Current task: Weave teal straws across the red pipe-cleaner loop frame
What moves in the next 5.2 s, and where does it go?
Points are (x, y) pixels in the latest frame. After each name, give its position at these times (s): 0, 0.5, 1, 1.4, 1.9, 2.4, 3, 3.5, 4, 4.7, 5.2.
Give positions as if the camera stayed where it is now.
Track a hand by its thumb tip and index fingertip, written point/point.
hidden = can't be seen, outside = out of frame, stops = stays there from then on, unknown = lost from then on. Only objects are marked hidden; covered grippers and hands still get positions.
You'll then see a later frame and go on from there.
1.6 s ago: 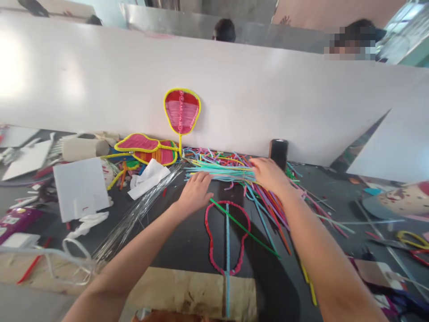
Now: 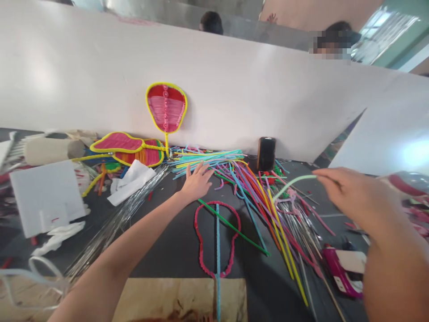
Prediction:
dark green pipe cleaner: (231, 227) (231, 227) (231, 227) (231, 227) (231, 227) (231, 227) (234, 154) hidden hidden hidden (227, 159)
pale mint pipe cleaner: (293, 182) (220, 174) (204, 174) (204, 174) (204, 174) (204, 174) (204, 174) (204, 174) (204, 174) (204, 174) hidden
pale yellow pipe cleaner: hidden hidden hidden (198, 155) (200, 143) (214, 188) (221, 150) (195, 156) (189, 144) (203, 146) hidden
left hand: (209, 182)/(214, 171) (202, 180)/(204, 168) (194, 180)/(198, 175) (189, 180)/(195, 181) (187, 178)/(195, 175) (188, 176)/(195, 172) (200, 179)/(205, 171) (200, 182)/(205, 178) (193, 174)/(195, 169) (185, 169)/(188, 171) (152, 156)/(157, 157)
right hand: (325, 175)/(313, 171) (239, 174)/(233, 170) (217, 168)/(213, 166) (215, 158)/(213, 157) (216, 150)/(215, 152) (231, 199)/(235, 199) (236, 161)/(238, 164) (207, 160)/(205, 160) (204, 154)/(205, 159) (217, 150)/(213, 143) (226, 168)/(221, 161)

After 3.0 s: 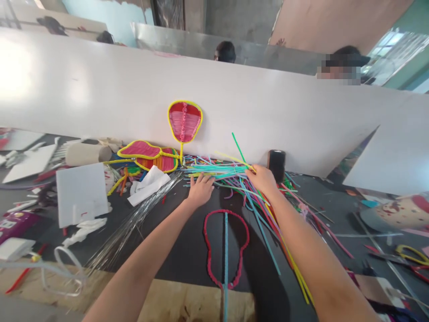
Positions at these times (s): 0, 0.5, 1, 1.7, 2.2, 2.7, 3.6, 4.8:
dark green pipe cleaner: (246, 164) hidden hidden hidden (238, 168) stops
pale yellow pipe cleaner: (233, 159) (208, 164) (203, 153) (217, 155) hidden hidden hidden hidden
teal pipe cleaner: hidden hidden hidden hidden hidden (222, 188) (263, 229) (244, 216)
left hand: (211, 186)/(216, 179) (211, 189)/(216, 185) (206, 181)/(208, 176) (198, 175)/(201, 177) (173, 161)/(177, 163) (218, 197)/(219, 200) (232, 221)/(237, 220) (207, 214)/(210, 218)
right hand: (247, 171)/(249, 174) (219, 168)/(217, 168) (217, 163)/(217, 167) (230, 159)/(226, 152) (237, 177)/(233, 170) (240, 204)/(234, 197) (250, 226)/(244, 224) (284, 222)/(279, 218)

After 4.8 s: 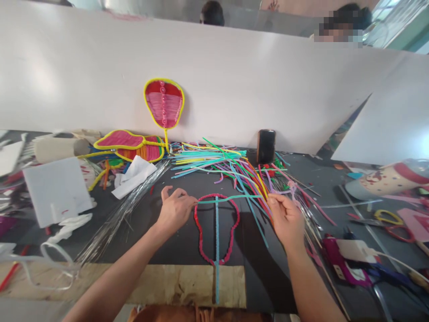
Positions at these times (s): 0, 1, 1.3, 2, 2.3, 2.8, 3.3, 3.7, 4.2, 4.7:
red pipe-cleaner loop frame with blue stem: (217, 230) (217, 230) (216, 235) (215, 233) (214, 233) (213, 230) (210, 229) (196, 228) (200, 230) (200, 230)
teal pipe cleaner: (231, 199) (237, 212) (234, 211) (233, 210) (233, 211) (231, 208) (225, 206) (217, 208) (215, 199) (208, 197)
left hand: (194, 201)/(198, 204) (206, 211)/(210, 199) (204, 207)/(206, 204) (203, 205)/(204, 203) (200, 201)/(202, 204) (188, 195)/(193, 196) (187, 183)/(188, 183) (197, 196)/(201, 193) (195, 195)/(197, 196) (195, 196)/(198, 196)
right hand: (269, 201)/(265, 197) (236, 210)/(233, 211) (226, 208)/(225, 209) (229, 207)/(228, 210) (229, 210)/(228, 211) (230, 209)/(231, 207) (231, 207)/(230, 209) (223, 212)/(222, 212) (235, 196)/(235, 194) (213, 192)/(212, 190)

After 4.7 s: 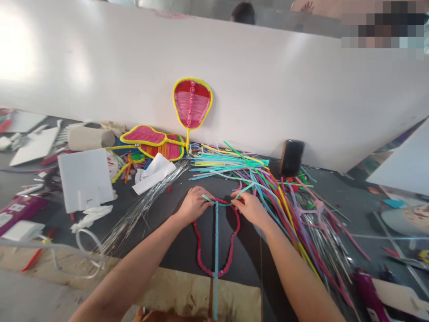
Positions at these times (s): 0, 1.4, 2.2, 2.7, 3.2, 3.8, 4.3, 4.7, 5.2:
teal pipe cleaner: (227, 204) (218, 200) (217, 197) (216, 198) (214, 203) stops
left hand: (213, 201)/(215, 201) (214, 198)/(216, 199) (213, 199)/(215, 201) (213, 193)/(211, 201) (205, 196)/(197, 201) (216, 211)/(223, 206) (215, 209)/(222, 205) (215, 210)/(222, 206) (209, 198)/(209, 202)
right hand: (232, 200)/(231, 197) (224, 200)/(219, 201) (220, 199)/(219, 198) (222, 199)/(221, 201) (227, 208)/(224, 211) (233, 207)/(231, 209) (242, 216)/(237, 215) (230, 206)/(229, 207) (225, 204)/(223, 202)

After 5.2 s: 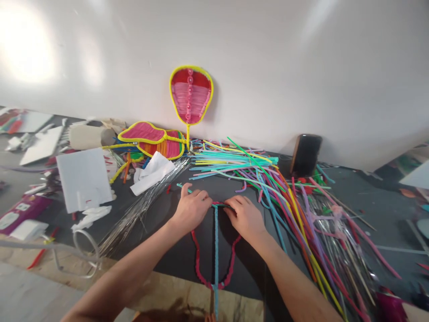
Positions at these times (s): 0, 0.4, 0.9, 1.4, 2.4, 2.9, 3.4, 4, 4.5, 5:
left hand: (208, 201)/(209, 205) (213, 203)/(213, 205) (210, 203)/(214, 205) (210, 202)/(213, 204) (211, 200)/(214, 203) (212, 201)/(214, 204) (211, 200)/(213, 203) (203, 200)/(211, 201) (192, 210)/(203, 206) (168, 217)/(180, 215)
right hand: (226, 207)/(224, 205) (221, 207)/(219, 204) (219, 206)/(219, 204) (222, 205)/(218, 203) (219, 205)/(218, 204) (219, 205)/(219, 206) (222, 206)/(215, 203) stops

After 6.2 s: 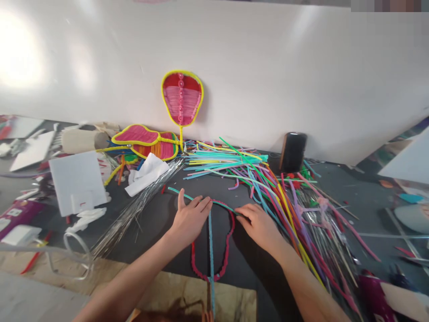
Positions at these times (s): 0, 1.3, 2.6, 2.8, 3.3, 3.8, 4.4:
red pipe-cleaner loop frame with blue stem: (211, 241) (209, 244) (205, 233) (204, 231) (204, 228) (210, 225) (207, 227)
teal pipe cleaner: (210, 202) (211, 200) (202, 193) (201, 192) (200, 191) (202, 190) (196, 194)
left hand: (199, 212)/(215, 205) (215, 201)/(216, 204) (219, 192)/(221, 197) (216, 190)/(217, 195) (214, 187)/(217, 194) (216, 189)/(220, 192) (220, 193)/(221, 200)
right hand: (239, 214)/(233, 209) (229, 207)/(230, 213) (230, 204)/(228, 202) (230, 209)/(224, 202) (233, 203)/(228, 209) (232, 203)/(232, 211) (230, 198)/(225, 198)

